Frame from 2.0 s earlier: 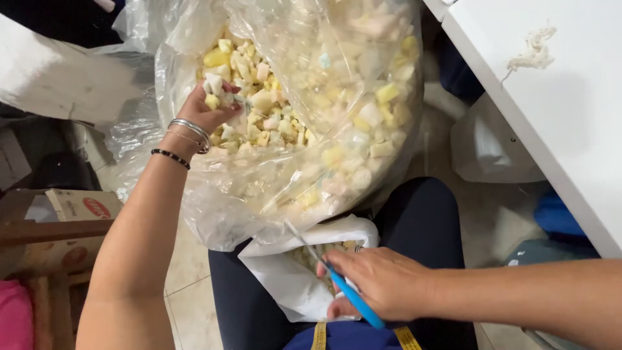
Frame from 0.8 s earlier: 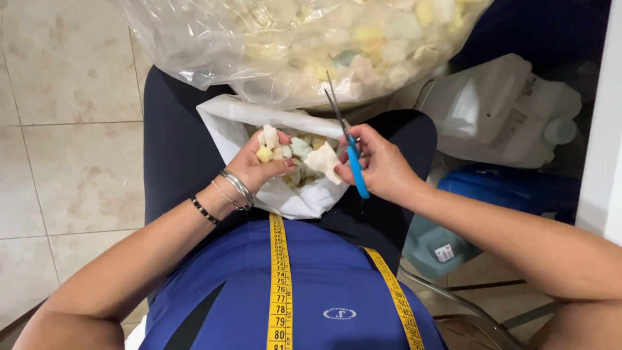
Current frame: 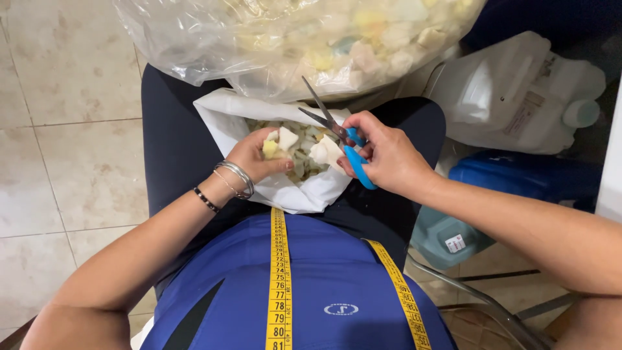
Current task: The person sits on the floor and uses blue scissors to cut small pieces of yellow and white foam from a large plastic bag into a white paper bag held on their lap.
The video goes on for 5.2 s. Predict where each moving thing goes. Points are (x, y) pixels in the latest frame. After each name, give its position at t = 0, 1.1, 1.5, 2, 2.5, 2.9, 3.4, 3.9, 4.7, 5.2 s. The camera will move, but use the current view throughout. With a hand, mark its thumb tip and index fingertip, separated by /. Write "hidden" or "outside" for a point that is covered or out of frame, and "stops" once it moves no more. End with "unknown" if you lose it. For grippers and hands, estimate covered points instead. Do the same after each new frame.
blue-handled scissors: (342, 136) (344, 134) (335, 154) (339, 146) (333, 161) (344, 186) (333, 192) (339, 195) (339, 192) (334, 203)
flat cream foam piece: (326, 152) (327, 150) (323, 162) (321, 160) (321, 173) (271, 158) (294, 171) (290, 167) (283, 156) (303, 173)
left hand: (296, 169)/(289, 136) (289, 160)/(291, 137) (315, 168)/(312, 153) (305, 173)/(312, 154) (312, 184)/(313, 143) (266, 168)/(266, 159) (288, 184)/(290, 177) (288, 174)/(291, 169) (280, 161)/(279, 154) (299, 178)/(294, 175)
right hand: (342, 165)/(345, 132) (343, 162)/(345, 129) (337, 173)/(336, 142) (342, 170)/(340, 137) (335, 177)/(333, 150) (332, 216)/(353, 194) (322, 211)/(345, 208) (329, 218)/(351, 211) (329, 215)/(349, 208) (325, 229)/(346, 219)

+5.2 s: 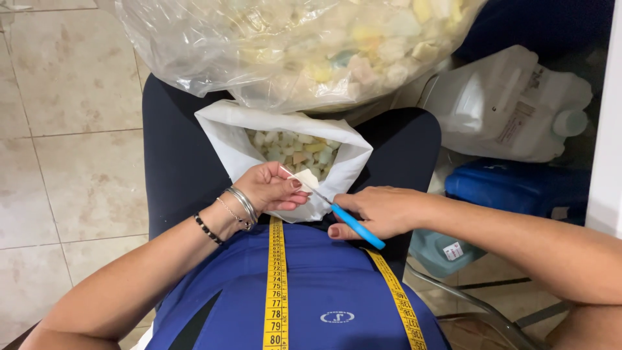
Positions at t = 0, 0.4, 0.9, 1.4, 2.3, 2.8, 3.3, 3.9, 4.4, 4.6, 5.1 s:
blue-handled scissors: (335, 208) (339, 212) (353, 208) (366, 184) (370, 175) (379, 153) (351, 153) (336, 146) (335, 147) (333, 149) (334, 158)
handful of foam scraps: hidden hidden hidden hidden outside outside (309, 170) (292, 169) (291, 165) (294, 163) hidden
white foam chunk: hidden hidden hidden hidden hidden hidden (338, 161) (341, 159) (340, 158) (338, 158) (325, 168)
left hand: (301, 184)/(296, 182) (296, 186)/(289, 182) (301, 90)/(296, 101) (337, 9)/outside outside outside (313, 182)/(319, 160) (293, 183)/(294, 155) (281, 180)/(288, 142) (284, 180)/(297, 138) (319, 177)/(321, 156)
right hand: (327, 233)/(347, 224) (324, 233)/(351, 233) (349, 253)/(354, 203) (367, 239)/(367, 178) (365, 220)/(365, 168) (364, 182)/(367, 160) (331, 180)/(339, 128) (331, 172)/(337, 137) (331, 174)/(335, 137) (329, 176)/(330, 138) (326, 190)/(324, 148)

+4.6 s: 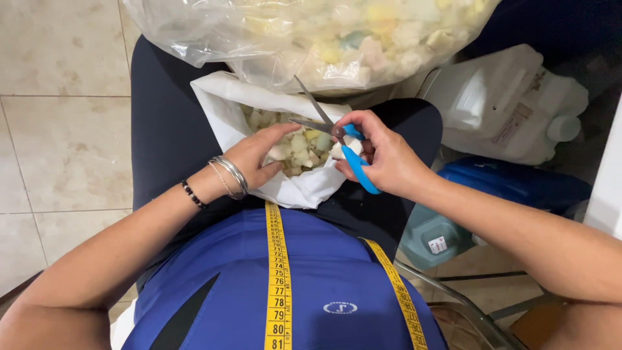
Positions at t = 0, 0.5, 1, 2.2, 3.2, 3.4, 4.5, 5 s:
blue-handled scissors: (342, 138) (341, 147) (343, 159) (350, 193) (399, 151) (395, 154) (387, 151) (383, 151)
white foam chunk: (346, 148) (330, 156) (297, 155) hidden hidden hidden hidden hidden
left hand: (284, 165)/(301, 123) (324, 165)/(325, 144) (285, 158)/(287, 147) (293, 160)/(288, 148) outside outside outside outside
right hand: (336, 166)/(339, 126) (331, 180)/(332, 135) (327, 192)/(339, 156) (341, 230)/(355, 198) (386, 176)/(382, 158) (380, 177)/(379, 169) (375, 184)/(370, 162) (372, 172)/(361, 158)

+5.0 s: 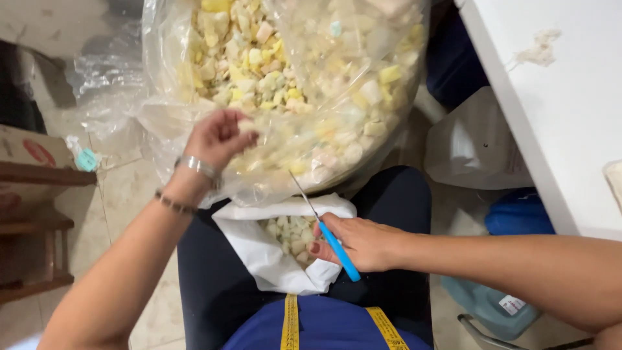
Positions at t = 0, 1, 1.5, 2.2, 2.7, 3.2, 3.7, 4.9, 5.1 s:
blue-handled scissors: (323, 227) (315, 277) (316, 282) (320, 275) (311, 275) (305, 274) (315, 241) (314, 225) (317, 209)
white foam chunk: (248, 126) (292, 259) (293, 262) (285, 251) (298, 252) hidden hidden hidden hidden
left hand: (261, 136)/(249, 118) (288, 265)/(292, 260) (289, 269)/(293, 264) (278, 258)/(278, 255) (294, 263)/(298, 262) (262, 208)/(259, 217) (305, 121)/(289, 84) (239, 40)/(238, 30) (233, 49)/(234, 36)
right hand: (306, 246)/(317, 236) (303, 296)/(330, 290) (309, 311)/(334, 287) (308, 298)/(333, 287) (298, 294)/(329, 292) (305, 319)/(301, 277) (307, 286)/(305, 242) (302, 259)/(306, 236) (305, 235)/(306, 223)

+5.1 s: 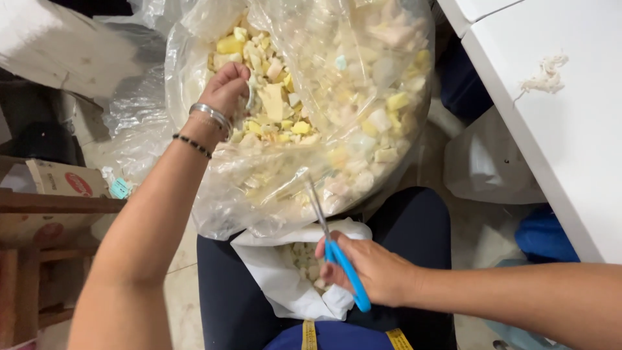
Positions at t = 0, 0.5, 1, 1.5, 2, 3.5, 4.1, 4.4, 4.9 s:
blue-handled scissors: (331, 246) (326, 237) (328, 241) (326, 244) (334, 295) (332, 297) (318, 292) (321, 281) (326, 273)
handful of foam scraps: (249, 89) (290, 254) (303, 267) hidden hidden hidden hidden hidden hidden
flat beige foam piece: (272, 101) (308, 272) (324, 263) (317, 269) (301, 271) hidden hidden hidden hidden
small yellow foam piece: hidden hidden hidden hidden hidden hidden (302, 126) (298, 124) (282, 220)
left hand: (246, 92)/(247, 82) (289, 258)/(291, 250) (301, 278)/(298, 257) (317, 288)/(318, 264) (297, 280)/(300, 274) (298, 279)/(288, 272) (305, 139)/(296, 119) (300, 132)/(301, 126) (278, 229)/(281, 218)
right hand: (320, 274)/(321, 260) (317, 267)/(320, 226) (329, 261)/(327, 229) (324, 268)/(324, 234) (325, 328)/(350, 301) (325, 330)/(355, 303) (328, 325)/(326, 284) (319, 320)/(329, 276) (316, 303)/(329, 280)

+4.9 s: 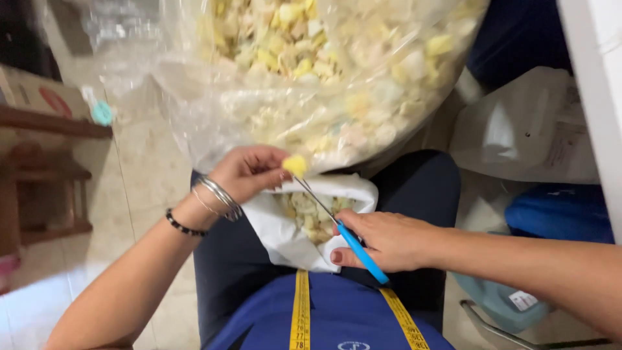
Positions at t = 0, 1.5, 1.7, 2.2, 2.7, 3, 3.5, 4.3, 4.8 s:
blue-handled scissors: (341, 227) (342, 250) (345, 234) (347, 230) (343, 227) (331, 248) (331, 255) (334, 258) (337, 256)
handful of foam scraps: hidden hidden hidden (301, 33) (264, 133) (284, 220) (298, 237) (308, 249) (296, 246)
left hand: (290, 176)/(293, 164) (310, 56)/(310, 47) (308, 64)/(321, 37) (302, 47)/(305, 22) (274, 141)/(275, 119) (290, 225)/(295, 214) (304, 241)/(309, 241) (316, 246)/(320, 248) (307, 245)/(310, 246)
right hand: (330, 257)/(341, 234) (343, 299)/(336, 246) (341, 279)/(340, 230) (338, 263)/(333, 217) (330, 258)/(340, 232) (323, 280)/(343, 255) (320, 277)/(351, 267) (324, 278)/(350, 274) (329, 285)/(357, 267)

